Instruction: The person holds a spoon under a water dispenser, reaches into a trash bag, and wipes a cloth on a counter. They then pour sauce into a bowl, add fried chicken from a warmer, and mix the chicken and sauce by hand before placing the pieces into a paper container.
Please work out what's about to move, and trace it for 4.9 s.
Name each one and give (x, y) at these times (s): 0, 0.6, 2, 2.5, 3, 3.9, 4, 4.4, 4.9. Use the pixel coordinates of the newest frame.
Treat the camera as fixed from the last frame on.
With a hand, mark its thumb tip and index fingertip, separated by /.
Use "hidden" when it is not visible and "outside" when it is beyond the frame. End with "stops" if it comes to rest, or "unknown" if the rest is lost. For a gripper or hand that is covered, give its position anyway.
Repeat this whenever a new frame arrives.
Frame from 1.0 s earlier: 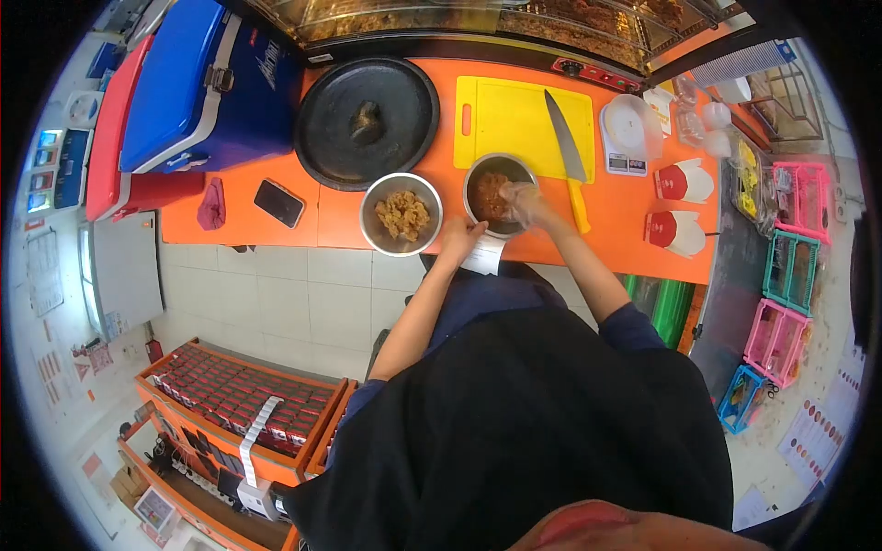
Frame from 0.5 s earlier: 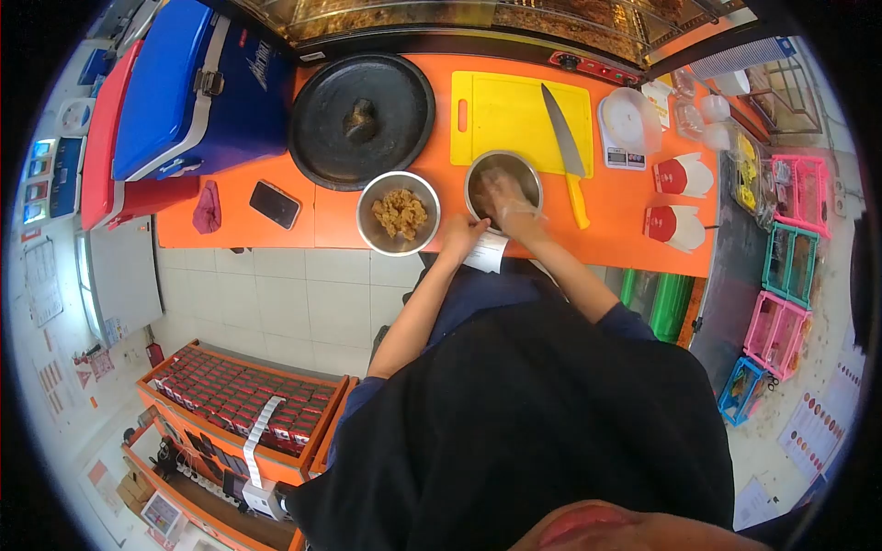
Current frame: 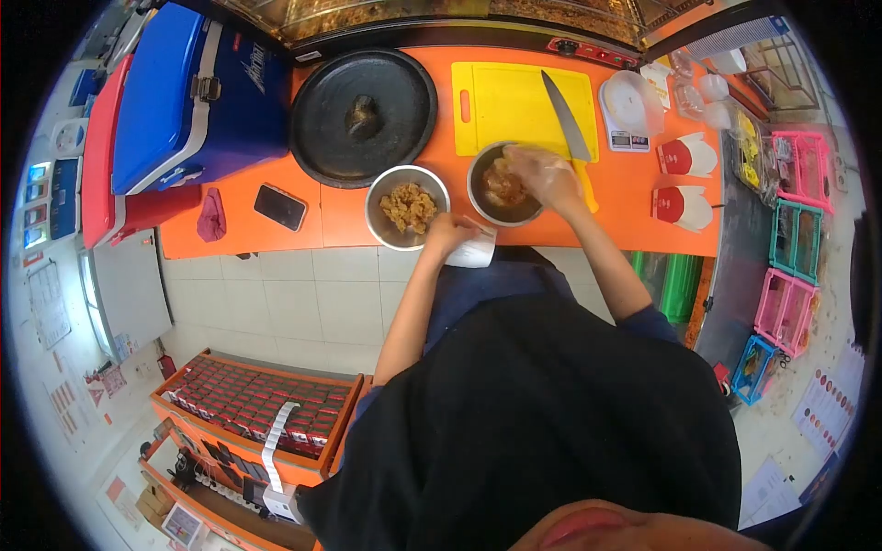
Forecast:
white paper receipt: (471, 247) (424, 184) (663, 197) (653, 191) (647, 195) (478, 270) (439, 286) (425, 234) (362, 173)
sauce-coated fried chicken piece: (504, 182) (499, 175) (724, 201) (673, 206) stops
left hand: (478, 225)/(475, 230) (445, 251)/(408, 159) (653, 220)/(642, 163) (649, 209)/(629, 163) (643, 212)/(622, 168) (501, 274)/(462, 254) (482, 283)/(442, 274) (461, 247)/(429, 225) (387, 196)/(363, 165)
right hand: (515, 167)/(512, 160) (492, 182)/(502, 158) (737, 223)/(730, 194) (688, 220)/(690, 213) (697, 216)/(694, 213) (655, 208)/(636, 195) (517, 192)/(507, 188) (507, 208)/(506, 210) (522, 191)/(521, 193)

